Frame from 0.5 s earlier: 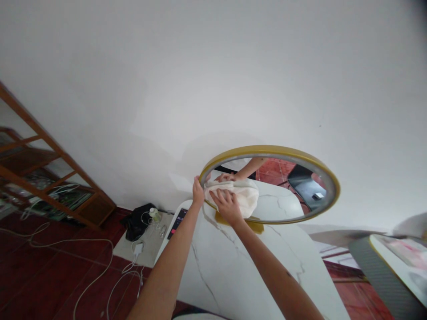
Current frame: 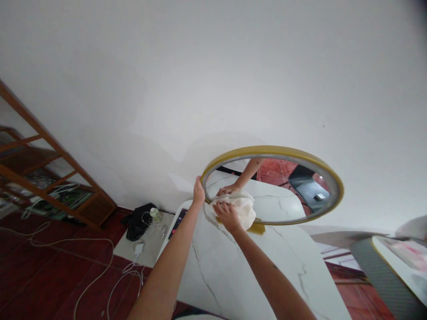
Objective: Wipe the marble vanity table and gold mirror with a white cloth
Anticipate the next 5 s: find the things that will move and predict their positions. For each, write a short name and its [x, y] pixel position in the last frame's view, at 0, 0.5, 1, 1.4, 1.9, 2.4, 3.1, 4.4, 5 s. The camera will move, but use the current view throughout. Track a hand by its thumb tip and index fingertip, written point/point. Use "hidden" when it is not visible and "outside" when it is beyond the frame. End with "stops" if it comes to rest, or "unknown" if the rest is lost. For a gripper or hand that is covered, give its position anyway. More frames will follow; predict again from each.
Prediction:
white cloth: [235, 212] [234, 199] [237, 212] [231, 203] [245, 216] [236, 212] [255, 229] [292, 256] [347, 210]
left hand: [199, 176]/[207, 176] [198, 178]/[208, 176] [198, 177]/[207, 177] [198, 177]/[205, 176] [198, 177]/[206, 178] [199, 176]/[207, 178] [202, 199]/[203, 196] [248, 228]/[250, 228] [347, 186]/[359, 175]
right hand: [219, 211]/[213, 205] [216, 202]/[208, 192] [221, 213]/[215, 205] [216, 205]/[208, 197] [227, 215]/[221, 209] [222, 211]/[215, 204] [241, 228]/[233, 218] [282, 246]/[277, 228] [349, 210]/[369, 195]

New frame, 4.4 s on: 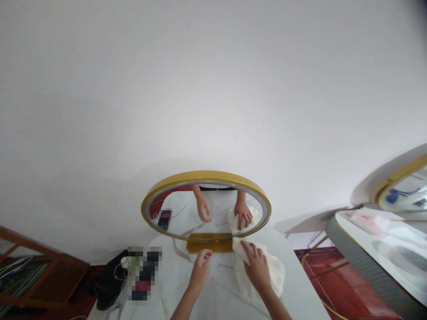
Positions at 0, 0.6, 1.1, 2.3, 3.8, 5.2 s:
white cloth: [260, 269] [265, 217] [267, 218] [263, 211] [265, 223] [270, 224]
left hand: [210, 254]/[212, 254] [255, 194]/[261, 181] [258, 191]/[260, 182] [257, 192]/[258, 183] [259, 195]/[256, 184] [269, 212]/[275, 199]
right hand: [251, 259]/[243, 241] [269, 215]/[277, 196] [274, 211]/[277, 197] [269, 208]/[271, 193] [272, 216]/[276, 204] [273, 218]/[278, 206]

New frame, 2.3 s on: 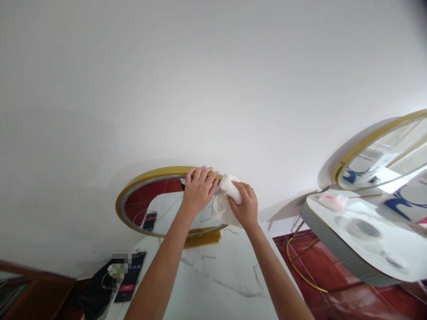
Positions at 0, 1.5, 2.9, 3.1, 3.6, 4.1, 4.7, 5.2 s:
white cloth: [227, 199] [231, 210] [236, 210] [237, 219] [238, 220] [238, 240] [242, 246] [238, 246]
left hand: [217, 182]/[219, 174] [219, 185]/[218, 175] [232, 199]/[237, 187] [235, 207]/[241, 195] [234, 209]/[243, 199] [223, 241]/[223, 238] [206, 235]/[205, 234] [205, 234]/[204, 234]
right hand: [232, 196]/[233, 182] [237, 203]/[241, 192] [239, 205]/[243, 194] [240, 211]/[245, 201] [239, 213]/[246, 204] [242, 230]/[244, 220] [230, 236]/[226, 226] [228, 240]/[223, 229]

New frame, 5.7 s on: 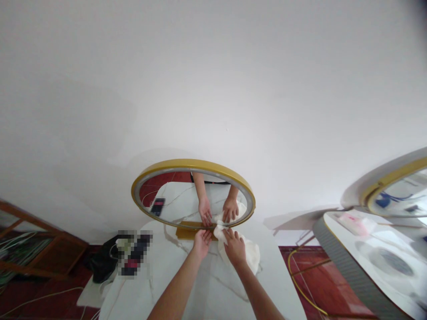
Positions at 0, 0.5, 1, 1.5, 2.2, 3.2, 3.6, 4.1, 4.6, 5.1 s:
white cloth: [239, 251] [229, 248] [202, 242] [215, 244] [229, 248] [244, 244] [235, 251] [192, 241] [209, 248] [226, 257]
left hand: [206, 231]/[206, 230] [186, 231]/[187, 228] [177, 229]/[180, 226] [178, 230]/[180, 225] [178, 231]/[179, 225] [176, 231]/[180, 225] [177, 231]/[180, 225] [173, 230]/[177, 227] [172, 229]/[175, 225] [177, 253]/[179, 242]
right hand: [229, 242]/[223, 229] [218, 243]/[213, 231] [193, 239]/[186, 229] [206, 241]/[199, 229] [222, 241]/[213, 230] [234, 239]/[224, 227] [222, 241]/[216, 231] [181, 237]/[178, 226] [201, 238]/[195, 228] [218, 248]/[214, 233]

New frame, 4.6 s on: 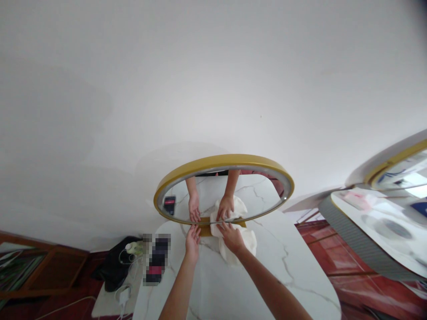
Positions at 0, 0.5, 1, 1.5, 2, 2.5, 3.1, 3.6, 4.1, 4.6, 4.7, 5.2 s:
white cloth: [236, 242] [255, 248] [255, 250] [254, 248] [261, 245] [247, 254] [248, 255] [262, 247] [246, 248] [241, 246] [254, 247] [236, 247]
left hand: [193, 228]/[195, 223] [204, 251]/[203, 240] [196, 265]/[198, 249] [197, 266]/[198, 249] unknown
right hand: [226, 233]/[217, 224] [244, 240]/[238, 226] [235, 240]/[236, 229] [235, 240]/[236, 229] [244, 235]/[243, 226] [229, 251]/[228, 239] [228, 251]/[227, 238] [244, 235]/[244, 226] [227, 242]/[227, 232] [224, 241]/[223, 231] [233, 239]/[233, 229] [218, 243]/[217, 233]

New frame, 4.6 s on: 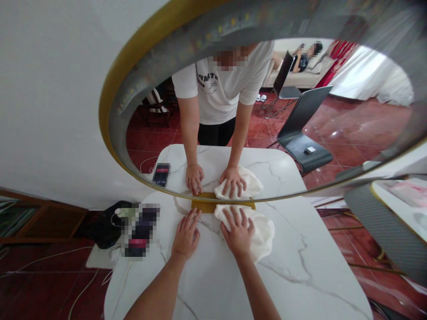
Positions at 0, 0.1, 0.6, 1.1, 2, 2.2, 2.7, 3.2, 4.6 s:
white cloth: [248, 231] [265, 234] [241, 231] [240, 230] [241, 231] [244, 231] [248, 232] [259, 236] [223, 263]
right hand: [225, 222]/[225, 210] [238, 221]/[238, 210] [218, 223]/[218, 211] [217, 223]/[218, 211] [217, 222]/[217, 211] [222, 224]/[221, 212] [224, 223]/[225, 210] [235, 221]/[238, 210] [212, 281]/[210, 256]

